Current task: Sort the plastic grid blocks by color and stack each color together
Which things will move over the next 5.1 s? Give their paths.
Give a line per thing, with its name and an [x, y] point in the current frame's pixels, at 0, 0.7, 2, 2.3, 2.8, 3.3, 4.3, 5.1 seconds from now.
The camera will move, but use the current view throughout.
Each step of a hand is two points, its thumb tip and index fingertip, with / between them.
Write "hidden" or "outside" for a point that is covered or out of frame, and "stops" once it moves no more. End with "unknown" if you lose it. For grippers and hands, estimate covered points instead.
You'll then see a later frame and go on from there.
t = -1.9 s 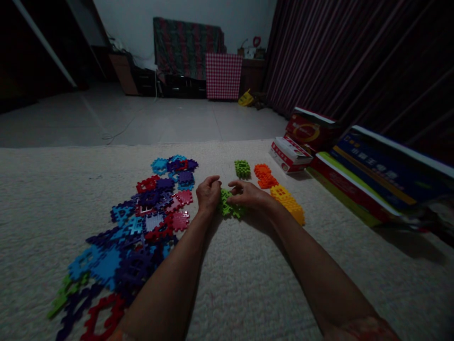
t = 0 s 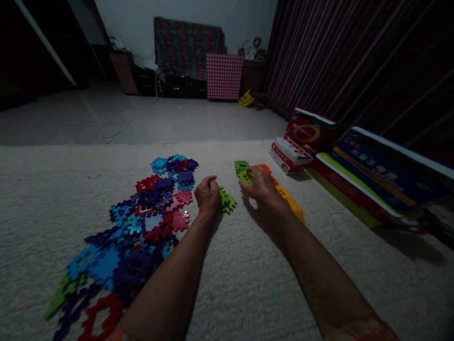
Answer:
green grid block: hidden [224, 197] [222, 197] [227, 188] [242, 196] [246, 177] stops
right hand: [242, 181]/[245, 171] [238, 175]/[246, 162] [223, 199]/[225, 199] [232, 189]/[235, 192] [245, 203]/[245, 194] [242, 183]/[247, 171] [240, 178]/[248, 168] [242, 177]/[246, 168]

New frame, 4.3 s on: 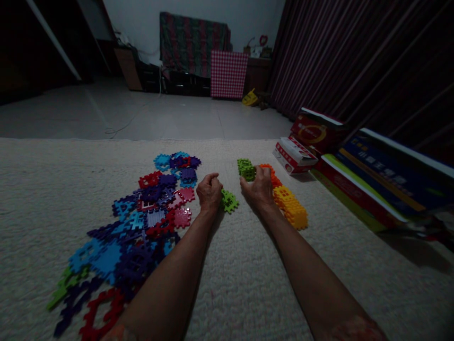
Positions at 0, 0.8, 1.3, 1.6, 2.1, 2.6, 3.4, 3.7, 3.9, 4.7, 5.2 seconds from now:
green block with round hole: hidden [225, 197] [222, 191] [231, 184] [231, 181] [249, 175] [248, 176] [249, 176] [249, 176] hidden hidden
green spoked block: [230, 204] [230, 204] [230, 204] [230, 204] [230, 204] [230, 204] [230, 204] [230, 204] [227, 202] [232, 186] [248, 178]
green frame block: hidden hidden hidden hidden hidden hidden hidden [222, 196] [222, 196] [227, 183] [223, 181]
right hand: [243, 177]/[251, 168] [245, 176]/[250, 167] [222, 194]/[219, 189] [235, 180]/[233, 176] [229, 188]/[229, 174] [249, 182]/[248, 166] [252, 185]/[247, 168] [240, 184]/[237, 174] [222, 210]/[226, 195] [230, 191]/[226, 178] [251, 185]/[245, 170]

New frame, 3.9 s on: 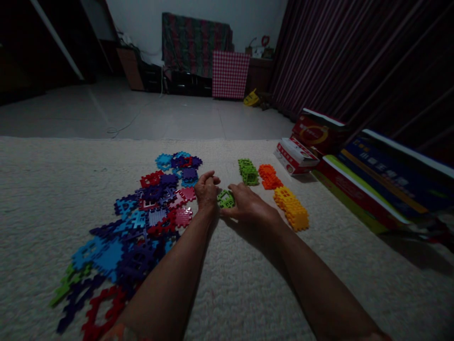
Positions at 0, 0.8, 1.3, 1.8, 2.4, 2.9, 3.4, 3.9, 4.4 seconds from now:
green spoked block: [228, 202] [233, 186] [249, 178] [244, 188] [249, 179] [249, 172] [251, 175] hidden hidden
green frame block: [223, 196] [228, 183] [224, 181] [224, 181] [224, 180] [224, 181] [226, 180] [232, 182] [249, 177]
left hand: [214, 178]/[214, 172] [224, 181]/[226, 174] [221, 181]/[221, 173] [221, 180]/[220, 173] [221, 181]/[221, 173] [222, 181]/[221, 173] [223, 180]/[221, 173] [228, 183]/[229, 179] [229, 181]/[227, 175]
right hand: [223, 210]/[227, 194] [230, 191]/[227, 177] [251, 186]/[246, 170] [246, 188]/[237, 180] [256, 181]/[247, 175] [254, 178]/[249, 166] [229, 189]/[225, 172] [233, 183]/[231, 181] [258, 176]/[251, 170]

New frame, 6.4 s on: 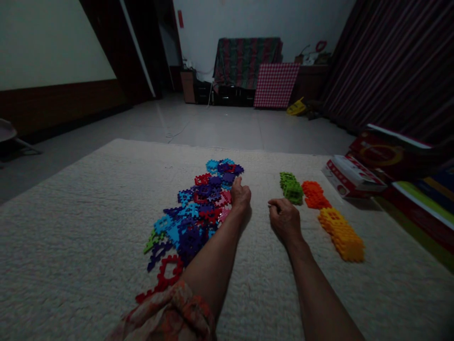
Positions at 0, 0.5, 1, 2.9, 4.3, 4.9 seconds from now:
red frame block: [230, 169] [230, 169] [232, 168] [255, 188] hidden hidden
red grid block: [203, 179] [203, 179] [203, 179] [211, 161] [259, 189] [263, 191]
left hand: [245, 189]/[243, 177] [235, 188]/[233, 176] [236, 175]/[240, 172] [209, 163]/[207, 154] [261, 191]/[261, 181] [258, 188]/[261, 181]

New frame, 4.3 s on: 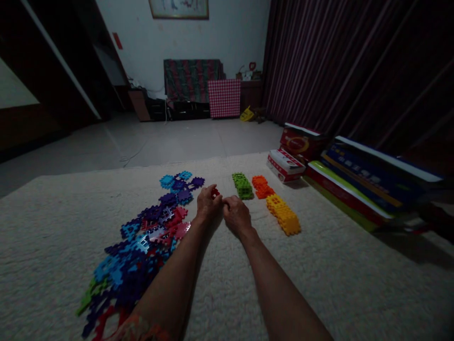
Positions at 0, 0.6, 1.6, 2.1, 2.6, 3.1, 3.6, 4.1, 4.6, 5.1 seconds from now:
red grid block: [215, 193] [219, 195] [212, 203] stops
solid red block: [180, 213] [180, 213] [175, 220] [178, 218] [184, 219] [185, 221] [184, 220] [184, 221] stops
left hand: [218, 195]/[216, 185] [215, 193]/[217, 186] [165, 220]/[168, 212] [156, 225]/[164, 217] [168, 218]/[176, 211] [174, 222]/[180, 210] [171, 222]/[180, 205] [173, 224]/[179, 205] [174, 220]/[181, 206] [174, 220]/[180, 207]
right hand: [227, 204]/[222, 204] [227, 204]/[222, 203] [178, 231]/[171, 219] [181, 228]/[176, 227] [184, 231]/[178, 214] [184, 232]/[177, 211] [185, 233]/[177, 210] [186, 233]/[176, 213] [188, 232]/[178, 213] [194, 233]/[189, 227]

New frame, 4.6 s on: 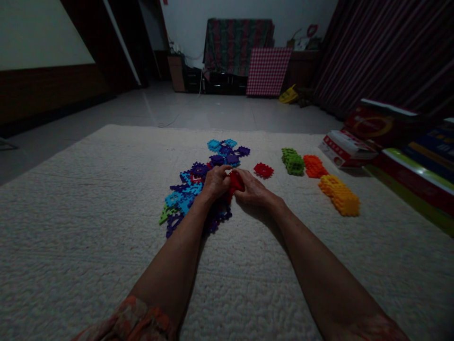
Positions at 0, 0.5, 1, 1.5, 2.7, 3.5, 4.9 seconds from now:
solid red block: [236, 180] [236, 183] [242, 178] [252, 176] [276, 183] stops
red openwork block: [195, 178] [195, 178] [195, 178] hidden [209, 165] [241, 187] [266, 187]
left hand: [225, 178]/[231, 168] [225, 178]/[230, 168] [229, 178]/[234, 168] [223, 171]/[228, 163] [212, 165]/[211, 156] [236, 187]/[237, 175] [200, 178]/[198, 170]
right hand: [238, 191]/[230, 172] [243, 193]/[238, 187] [241, 185]/[237, 169] [250, 184]/[245, 173] [235, 187]/[230, 185] [243, 196]/[241, 182] [238, 208]/[227, 198]

